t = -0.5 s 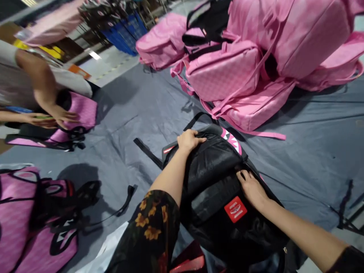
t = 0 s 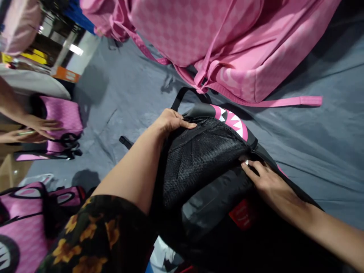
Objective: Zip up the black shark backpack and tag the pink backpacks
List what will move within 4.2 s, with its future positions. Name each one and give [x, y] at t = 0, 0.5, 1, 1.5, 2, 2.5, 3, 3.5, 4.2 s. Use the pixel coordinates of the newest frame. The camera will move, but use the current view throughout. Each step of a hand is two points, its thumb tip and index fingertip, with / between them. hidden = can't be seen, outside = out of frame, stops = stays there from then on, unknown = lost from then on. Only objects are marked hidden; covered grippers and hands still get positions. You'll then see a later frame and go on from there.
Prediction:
black shark backpack: [219, 182] [243, 210] [243, 217] [239, 212] [238, 207] [237, 206] [234, 203] [233, 199] [231, 197]
left hand: [197, 127]/[179, 121] [191, 157]/[173, 164] [184, 170]/[182, 162] [237, 159]/[235, 141] [241, 155]/[234, 140] [241, 163]/[234, 138] [239, 163]/[235, 138] [242, 164]/[234, 139] [245, 165]/[235, 139]
right hand: [259, 177]/[240, 163] [266, 166]/[243, 167] [246, 178]/[243, 164] [258, 167]/[243, 165] [262, 180]/[240, 164] [265, 181]/[241, 165] [261, 184]/[243, 170] [259, 184]/[245, 170] [254, 189]/[240, 175]

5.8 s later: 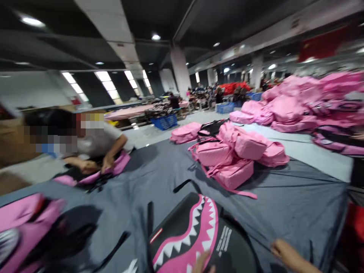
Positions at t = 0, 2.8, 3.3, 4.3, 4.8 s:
black shark backpack: hidden [196, 216] [213, 251] [216, 253] [214, 263]

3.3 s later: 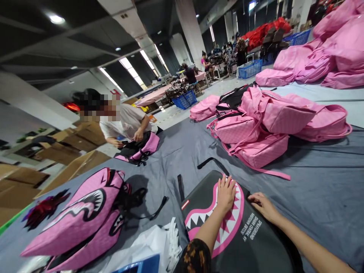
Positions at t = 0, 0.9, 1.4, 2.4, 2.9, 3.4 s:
black shark backpack: [236, 226] [239, 231] [237, 238] hidden hidden [189, 271]
left hand: [234, 188]/[236, 182] [273, 219]/[273, 212] outside outside outside/[221, 270] outside
right hand: [252, 203]/[247, 200] outside outside unknown

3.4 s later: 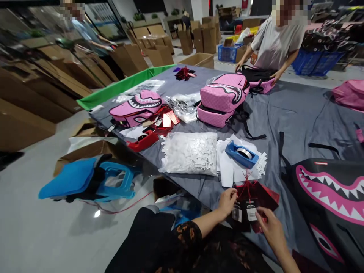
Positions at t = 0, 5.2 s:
dark red hang tag: [251, 213] [248, 155]
left hand: [235, 196]/[239, 194] [248, 135]/[249, 145]

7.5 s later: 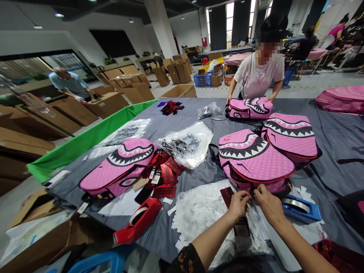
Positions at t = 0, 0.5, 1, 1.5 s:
dark red hang tag: [237, 216] [264, 209] [262, 220] [258, 207]
left hand: [249, 197]/[251, 197] [256, 187]/[255, 190] [260, 187]/[256, 193] [261, 190]/[262, 190]
right hand: [261, 194]/[255, 194] [267, 207]/[267, 215] [258, 206]/[260, 220] [269, 200]/[263, 200]

